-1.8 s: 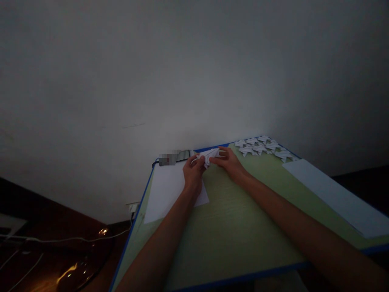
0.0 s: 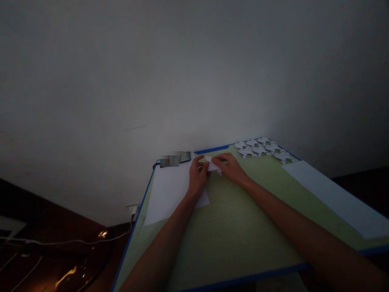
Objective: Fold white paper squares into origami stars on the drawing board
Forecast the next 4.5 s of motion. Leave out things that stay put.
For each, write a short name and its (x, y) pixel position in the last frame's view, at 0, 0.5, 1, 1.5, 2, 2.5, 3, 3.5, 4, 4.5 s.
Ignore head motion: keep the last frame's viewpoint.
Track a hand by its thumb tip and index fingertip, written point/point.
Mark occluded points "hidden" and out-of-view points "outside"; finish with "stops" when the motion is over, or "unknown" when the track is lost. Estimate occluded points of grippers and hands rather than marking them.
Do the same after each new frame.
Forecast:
white paper origami star: (212, 165) (212, 166) (209, 169) (205, 169) (206, 171) (205, 171) (205, 171) (205, 170) (208, 164) (210, 164)
right hand: (213, 160)/(214, 159) (213, 163)/(215, 153) (210, 163)/(211, 160) (209, 167)/(210, 168) (210, 170)/(210, 170) (209, 169)/(207, 168) (210, 170)/(208, 170) (210, 169)/(208, 169) (212, 163)/(212, 157) (212, 161)/(213, 160)

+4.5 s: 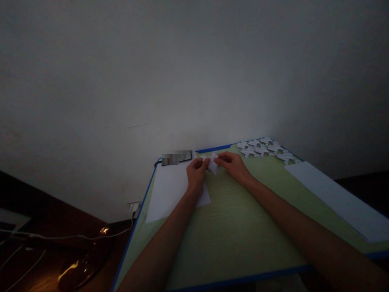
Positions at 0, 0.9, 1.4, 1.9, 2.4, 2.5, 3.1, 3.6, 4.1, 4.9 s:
white paper origami star: (211, 163) (212, 160) (212, 156) (212, 154) (212, 156) (211, 157) (212, 158) (215, 162) (215, 164) (216, 167)

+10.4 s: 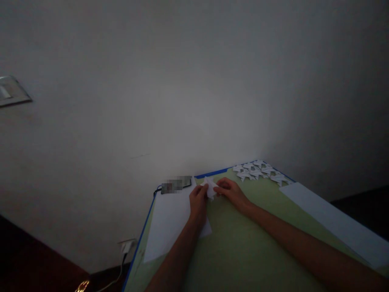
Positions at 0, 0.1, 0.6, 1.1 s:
white paper origami star: (210, 189) (210, 190) (210, 191) (216, 182)
right hand: (214, 188)/(219, 186) (213, 189)/(219, 185) (218, 201)/(209, 192) (219, 180)/(221, 184)

